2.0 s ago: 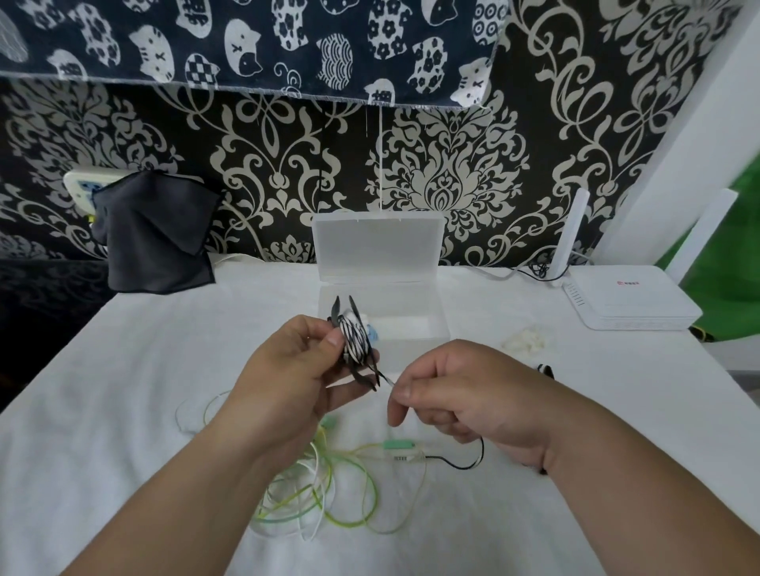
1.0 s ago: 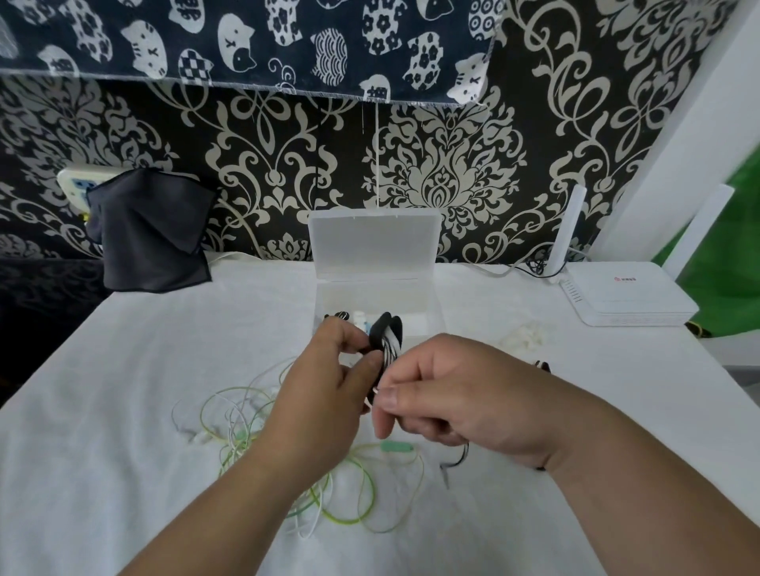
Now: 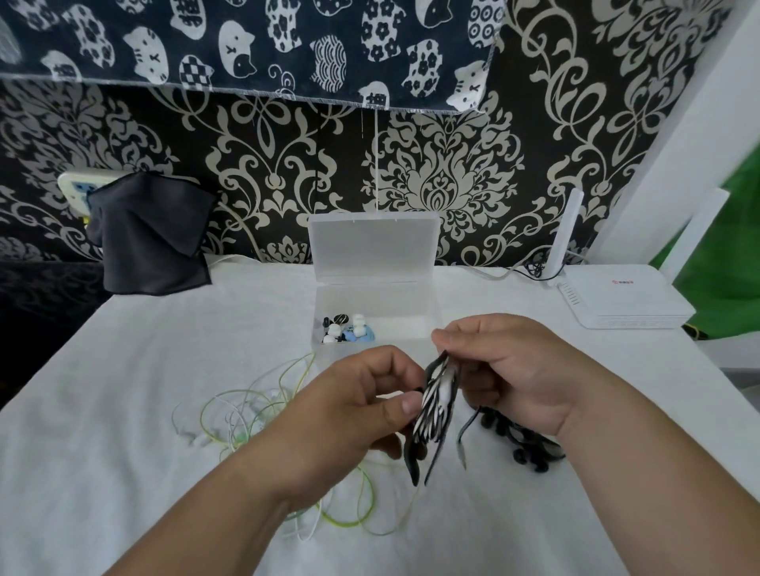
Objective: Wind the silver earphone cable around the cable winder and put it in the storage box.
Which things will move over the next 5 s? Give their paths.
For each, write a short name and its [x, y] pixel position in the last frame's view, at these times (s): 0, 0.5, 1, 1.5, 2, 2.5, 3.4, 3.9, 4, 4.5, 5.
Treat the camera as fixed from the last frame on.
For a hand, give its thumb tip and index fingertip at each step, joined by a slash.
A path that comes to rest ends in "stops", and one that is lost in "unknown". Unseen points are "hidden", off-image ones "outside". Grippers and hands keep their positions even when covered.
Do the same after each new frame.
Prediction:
black cable winder: [432, 413] [426, 385] [356, 340] [379, 355] [409, 371] [394, 369] [392, 394] [381, 380] [381, 381] [377, 378] [369, 383]
silver earphone cable: [435, 406] [426, 380] [357, 339] [383, 354] [416, 364] [401, 365] [396, 387] [376, 362] [377, 362] [378, 359] [373, 366]
left hand: [428, 399]/[426, 397] [414, 380]/[417, 373] [339, 331]/[348, 337] [369, 341]/[365, 337] [415, 388]/[394, 358] [396, 376]/[403, 353] [417, 403]/[410, 384] [399, 369]/[397, 341] [399, 372]/[395, 347] [385, 362]/[383, 347] [356, 347]/[373, 350]
right hand: [429, 346]/[458, 366] [411, 367]/[433, 367] [386, 393]/[378, 417] [409, 342]/[409, 378] [427, 325]/[435, 361] [410, 336]/[418, 373] [408, 336]/[432, 375] [393, 332]/[391, 355] [395, 333]/[391, 354] [387, 343]/[387, 347] [378, 352]/[367, 359]

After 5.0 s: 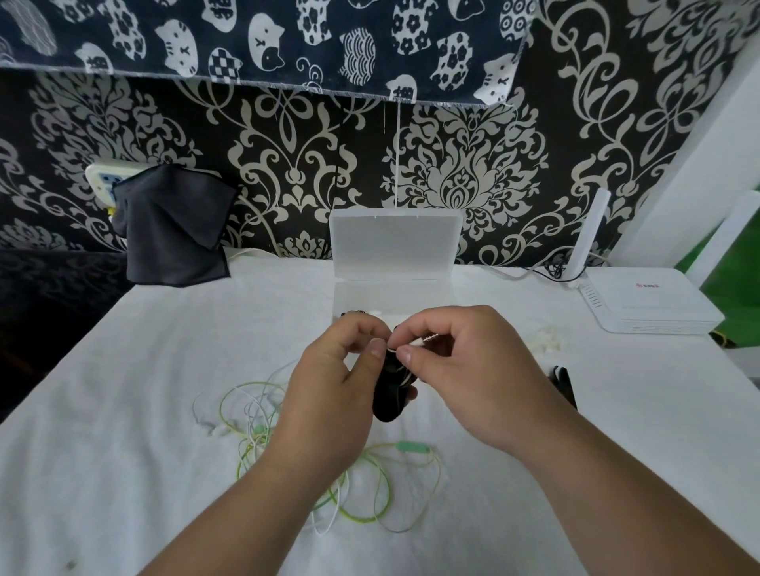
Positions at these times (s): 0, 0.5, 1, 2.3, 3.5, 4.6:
black cable winder: [391, 380] [382, 365] [390, 351] [392, 348] [386, 348] [402, 307]
silver earphone cable: [395, 362] [386, 358] [386, 345] [383, 341] [379, 341] [393, 299]
left hand: [378, 343]/[395, 347] [372, 338]/[383, 331] [380, 342]/[385, 327] [385, 351]/[389, 322] [379, 347]/[384, 323] [304, 310]/[294, 291]
right hand: [400, 349]/[390, 355] [388, 357]/[391, 353] [398, 351]/[399, 348] [394, 352]/[398, 352] [388, 355]/[389, 350] [384, 309]/[404, 303]

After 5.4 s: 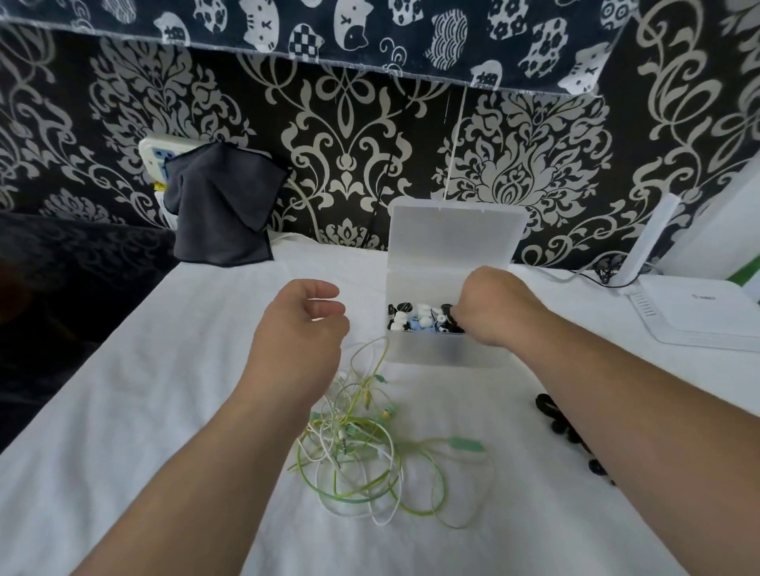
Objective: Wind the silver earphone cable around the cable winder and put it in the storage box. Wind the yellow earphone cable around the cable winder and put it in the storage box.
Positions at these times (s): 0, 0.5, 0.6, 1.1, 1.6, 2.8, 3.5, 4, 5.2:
yellow earphone cable: [416, 457] [416, 457] [414, 453] [449, 342] [459, 308] [432, 348] [459, 308] [454, 426] [498, 373]
tangled green and white earphones: [347, 445] [347, 445] [354, 455] [366, 439] [364, 408] [352, 411] [356, 436] [373, 396] [362, 422]
left hand: [337, 315]/[338, 287] [372, 394]/[372, 359] [366, 395]/[368, 365] [428, 375]/[426, 378] [388, 341]/[387, 353] [366, 300]/[357, 354] [403, 361]/[395, 370] [383, 330]/[384, 340] [354, 347]/[352, 358]
right hand: [472, 307]/[475, 316] [450, 426]/[432, 410] [468, 438]/[449, 427] [488, 343]/[493, 339] [495, 361]/[499, 344] [526, 320]/[560, 342] [533, 279]/[514, 306] [533, 352]/[529, 364] [582, 272]/[565, 279]

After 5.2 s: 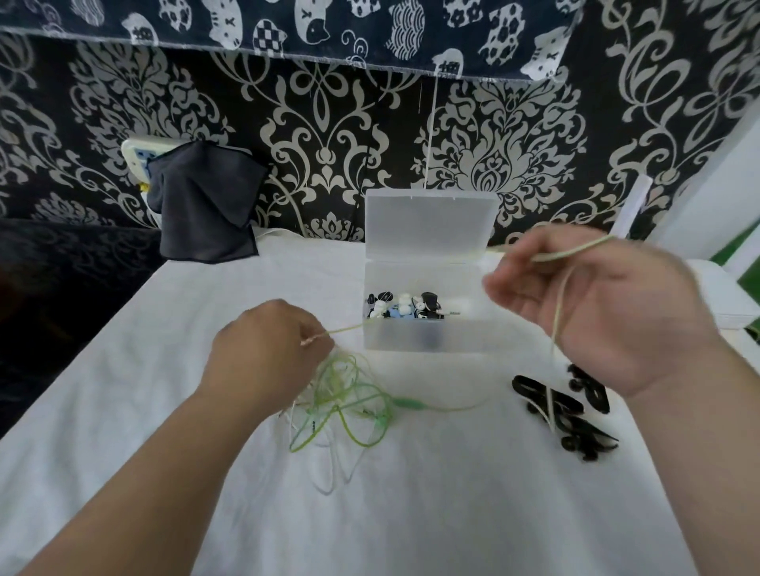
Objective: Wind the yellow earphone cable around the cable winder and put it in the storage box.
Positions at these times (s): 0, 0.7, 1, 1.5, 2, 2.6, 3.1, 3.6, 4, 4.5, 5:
yellow earphone cable: [475, 356] [442, 398] [453, 340] [463, 338] [470, 400] [483, 387] [453, 254] [502, 326] [410, 351] [453, 422] [466, 398]
tangled green and white earphones: [338, 406] [356, 414] [363, 399] [367, 398] [325, 408] [330, 418] [340, 419] [340, 403] [375, 421] [362, 409] [348, 412]
left hand: [328, 334]/[326, 345] [376, 341]/[382, 333] [364, 356]/[368, 342] [365, 368]/[338, 356] [302, 360]/[304, 309] [351, 337]/[368, 324] [384, 315]/[333, 294] [344, 275]/[339, 335] [407, 356]/[395, 362] [393, 327]/[376, 336] [373, 316]/[352, 327]
right hand: [533, 250]/[513, 257] [395, 321]/[395, 349] [448, 274]/[436, 301] [471, 274]/[490, 301] [471, 366]/[490, 363] [397, 408]/[400, 398] [451, 271]/[434, 280] [541, 296]/[541, 309] [393, 375]/[381, 310] [392, 351]/[394, 343] [436, 299]/[431, 303]

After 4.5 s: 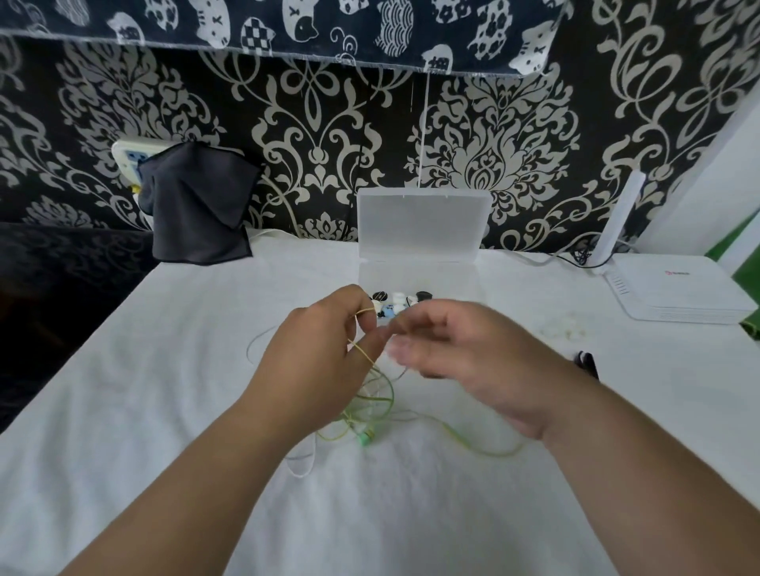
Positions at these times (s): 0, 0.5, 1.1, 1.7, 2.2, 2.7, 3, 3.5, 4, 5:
yellow earphone cable: [445, 422] [458, 397] [507, 328] [509, 324] [523, 338] [522, 325] [492, 339] [478, 351] [533, 336] [514, 371]
tangled green and white earphones: [354, 410] [339, 413] [329, 395] [336, 408] [344, 422] [334, 421] [352, 422] stops
black cable winder: [587, 365] [587, 365] [587, 365] [587, 365] [587, 365] [587, 365] [587, 365] [587, 365] [587, 365] [613, 342]
left hand: [385, 326]/[368, 336] [366, 316]/[344, 327] [356, 337]/[348, 317] [319, 346]/[343, 339] [401, 344]/[396, 342] [328, 314]/[341, 333] [299, 305]/[295, 295] [419, 318]/[432, 333] [422, 287]/[415, 336] [466, 399]/[450, 425]
right hand: [383, 351]/[386, 343] [426, 297]/[421, 302] [518, 286]/[533, 306] [542, 224]/[554, 257] [544, 224]/[562, 258] [549, 220]/[565, 255] [488, 249]/[475, 287] [466, 331]/[473, 337] [651, 267]/[633, 307] [604, 360]/[608, 361]

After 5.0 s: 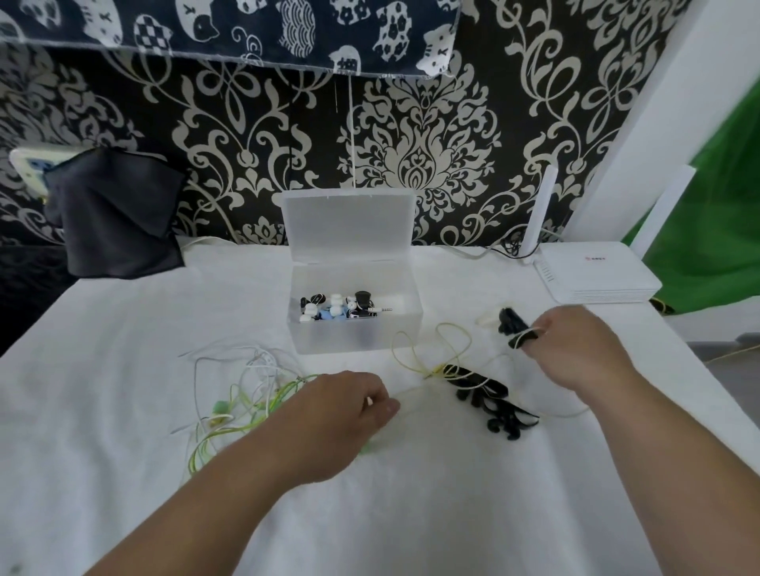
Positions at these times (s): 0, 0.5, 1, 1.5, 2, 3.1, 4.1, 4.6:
yellow earphone cable: [445, 362] [406, 369] [392, 353] [399, 355] [401, 362] [437, 326] [408, 362] [391, 345]
black cable winder: [515, 328] [410, 352] [366, 332] [372, 338] [388, 356] [373, 363] [361, 382] [368, 385]
left hand: [395, 395]/[381, 422] [384, 334]/[388, 290] [341, 324]/[356, 319] [387, 329]/[373, 331] [404, 368]/[386, 321] [367, 369]/[374, 344] [353, 383]/[363, 365] [355, 388]/[367, 366]
right hand: [530, 344]/[533, 345] [412, 353]/[401, 340] [410, 352]/[408, 341] [400, 347]/[431, 364] [399, 352]/[416, 378] [551, 255]/[531, 273] [415, 293]/[405, 285] [406, 320]/[404, 338]

